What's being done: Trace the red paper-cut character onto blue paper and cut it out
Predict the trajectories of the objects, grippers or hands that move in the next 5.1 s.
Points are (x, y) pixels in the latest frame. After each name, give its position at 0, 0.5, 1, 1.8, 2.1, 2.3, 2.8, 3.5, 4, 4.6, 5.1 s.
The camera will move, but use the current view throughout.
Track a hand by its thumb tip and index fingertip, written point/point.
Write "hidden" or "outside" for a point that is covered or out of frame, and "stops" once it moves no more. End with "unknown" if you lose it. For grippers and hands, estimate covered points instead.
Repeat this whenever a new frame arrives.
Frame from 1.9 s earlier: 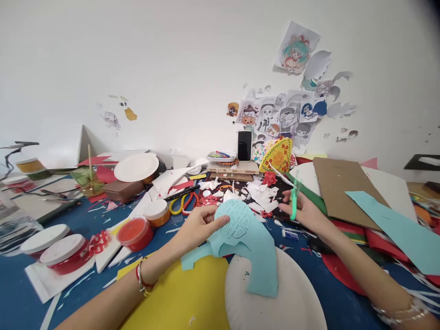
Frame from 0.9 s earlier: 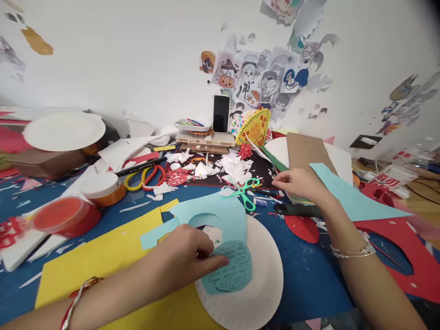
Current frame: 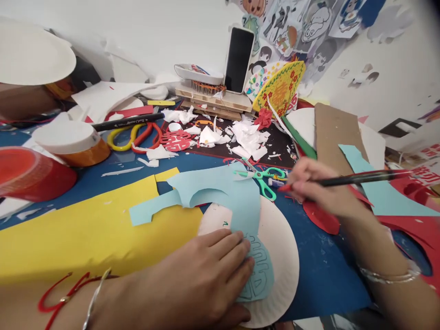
blue paper circle with traced character: (252, 270) (252, 270) (252, 270) (253, 270) (250, 262) (246, 213) (267, 124) (250, 119) (296, 185) (257, 130) outside
green scissors: (256, 175) (256, 175) (256, 175) (256, 175) (256, 175) (257, 175) (281, 144) (274, 162) (301, 148) (302, 151) hidden
black and red pen: (344, 181) (299, 209) (299, 213) (293, 153) (300, 150) hidden hidden hidden hidden hidden hidden
left hand: (255, 313)/(254, 267) (254, 307)/(256, 265) (256, 304)/(255, 264) (245, 293)/(268, 253) (235, 250)/(260, 221) (245, 203)/(238, 195) (267, 124)/(252, 132) (249, 124)/(243, 139) (288, 178)/(284, 196) (257, 137)/(255, 151) unknown
right hand: (290, 185)/(298, 185) (251, 228)/(277, 228) (250, 228)/(275, 230) (289, 162)/(295, 166) (275, 174)/(274, 169) (269, 188)/(265, 178) (288, 156)/(281, 147) (270, 171)/(272, 154) (294, 162)/(298, 134) (280, 158)/(270, 159) (393, 15)/(366, 35)

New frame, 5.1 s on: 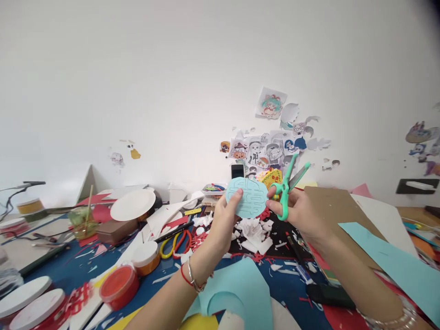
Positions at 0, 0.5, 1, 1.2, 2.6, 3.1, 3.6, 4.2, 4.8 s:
blue paper circle with traced character: (247, 197) (259, 231) (244, 214) (246, 212) (243, 203) (243, 205) (243, 206) (242, 207) (241, 211)
green scissors: (285, 188) (305, 191) (291, 196) (295, 199) (266, 231) stops
left hand: (243, 191)/(247, 191) (257, 230)/(261, 236) (242, 205)/(246, 206) (253, 207)/(250, 205) (247, 206)/(240, 231) (249, 210)/(242, 235) (249, 209)/(243, 237) (247, 213)/(241, 239) (243, 204)/(223, 240)
right hand: (265, 205)/(270, 199) (276, 208)/(276, 203) (263, 218)/(267, 208) (262, 213)/(272, 209) (256, 269)/(253, 261) (252, 267)/(258, 266) (250, 266)/(263, 266) (248, 267)/(264, 267) (245, 272)/(262, 270)

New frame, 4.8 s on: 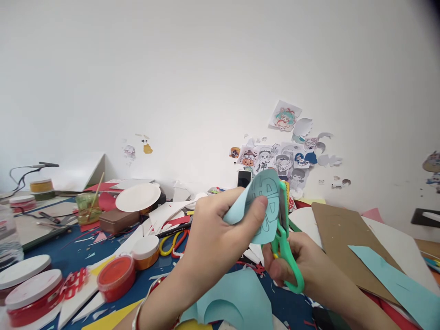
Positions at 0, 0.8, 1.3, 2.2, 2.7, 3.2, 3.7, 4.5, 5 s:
blue paper circle with traced character: (260, 205) (262, 211) (262, 212) (262, 218) (249, 218) (246, 213) (256, 193) (256, 197) (255, 189)
left hand: (263, 200)/(240, 231) (262, 205)/(245, 238) (261, 201)/(241, 234) (262, 207)/(242, 238) (256, 202)/(247, 231) (254, 199)/(242, 220) (272, 202)/(271, 220) (269, 207)/(272, 229) (263, 203)/(267, 222)
right hand: (260, 268)/(273, 273) (264, 260)/(277, 270) (260, 259)/(275, 272) (255, 263)/(274, 269) (253, 265)/(275, 270) (256, 259)/(277, 268) (265, 257)/(276, 267) (267, 253)/(274, 258) (260, 254)/(276, 263)

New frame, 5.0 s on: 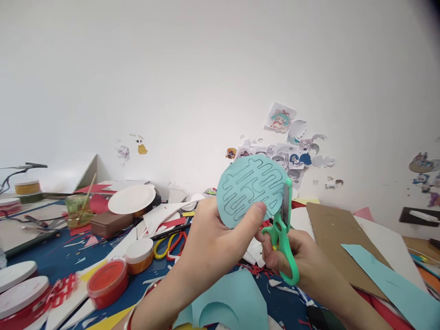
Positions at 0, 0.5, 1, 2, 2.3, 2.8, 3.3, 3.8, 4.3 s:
blue paper circle with traced character: (252, 191) (255, 182) (257, 189) (266, 200) (266, 200) (268, 195) (274, 190) (281, 193) (288, 200)
green scissors: (280, 227) (279, 229) (279, 230) (287, 236) (286, 235) (285, 234) (281, 234) (276, 238) (272, 242)
left hand: (260, 204)/(264, 223) (254, 200)/(256, 230) (254, 208)/(252, 236) (257, 220)/(258, 246) (260, 221)/(263, 251) (264, 226)/(269, 250) (258, 215)/(261, 227) (255, 209)/(248, 230) (258, 206)/(252, 226)
right hand: (257, 255)/(273, 264) (252, 265)/(274, 268) (256, 265)/(266, 266) (285, 279)/(260, 263) (285, 277)/(265, 267) (278, 269)/(272, 269) (273, 270)/(271, 269) (257, 281)/(271, 278) (248, 293)/(273, 284)

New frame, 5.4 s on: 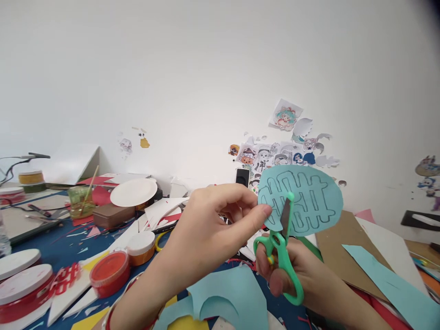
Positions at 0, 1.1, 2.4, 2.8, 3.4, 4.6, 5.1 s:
blue paper circle with traced character: (300, 200) (276, 199) (287, 240) (288, 239) (282, 234) (261, 203) (255, 187)
green scissors: (278, 241) (288, 238) (300, 195) (299, 192) (299, 192) (291, 230) (283, 229)
left hand: (264, 208)/(255, 229) (271, 215)/(265, 237) (273, 226)/(266, 262) (273, 226)/(268, 261) (271, 222)/(264, 254) (259, 208)/(251, 217) (255, 188)/(246, 200)
right hand: (254, 282)/(273, 281) (279, 269)/(278, 273) (260, 248)/(247, 266) (261, 242)/(246, 261) (263, 252)/(262, 269) (269, 254)/(278, 265) (266, 261)/(277, 271)

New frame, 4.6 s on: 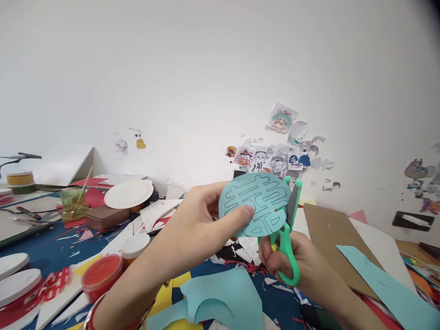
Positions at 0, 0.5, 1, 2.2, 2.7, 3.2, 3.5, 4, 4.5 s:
blue paper circle with traced character: (255, 204) (249, 189) (250, 189) (261, 192) (266, 193) (268, 196) (268, 196) (273, 205) (274, 208)
green scissors: (285, 231) (276, 230) (276, 230) (267, 242) (267, 243) (266, 246) (266, 246) (267, 246) (269, 248)
left hand: (253, 209)/(246, 219) (249, 190)/(240, 202) (250, 211)/(246, 214) (240, 203)/(236, 218) (243, 200)/(234, 212) (245, 199)/(241, 204) (244, 201)/(241, 203) (249, 205)/(249, 210) (252, 210)/(250, 223)
right hand: (262, 255)/(272, 266) (260, 262)/(271, 272) (255, 262)/(272, 272) (247, 287)/(264, 284) (248, 291)/(267, 287) (243, 295)/(269, 288) (244, 291)/(269, 288) (247, 293)/(265, 289) (246, 288)/(264, 288)

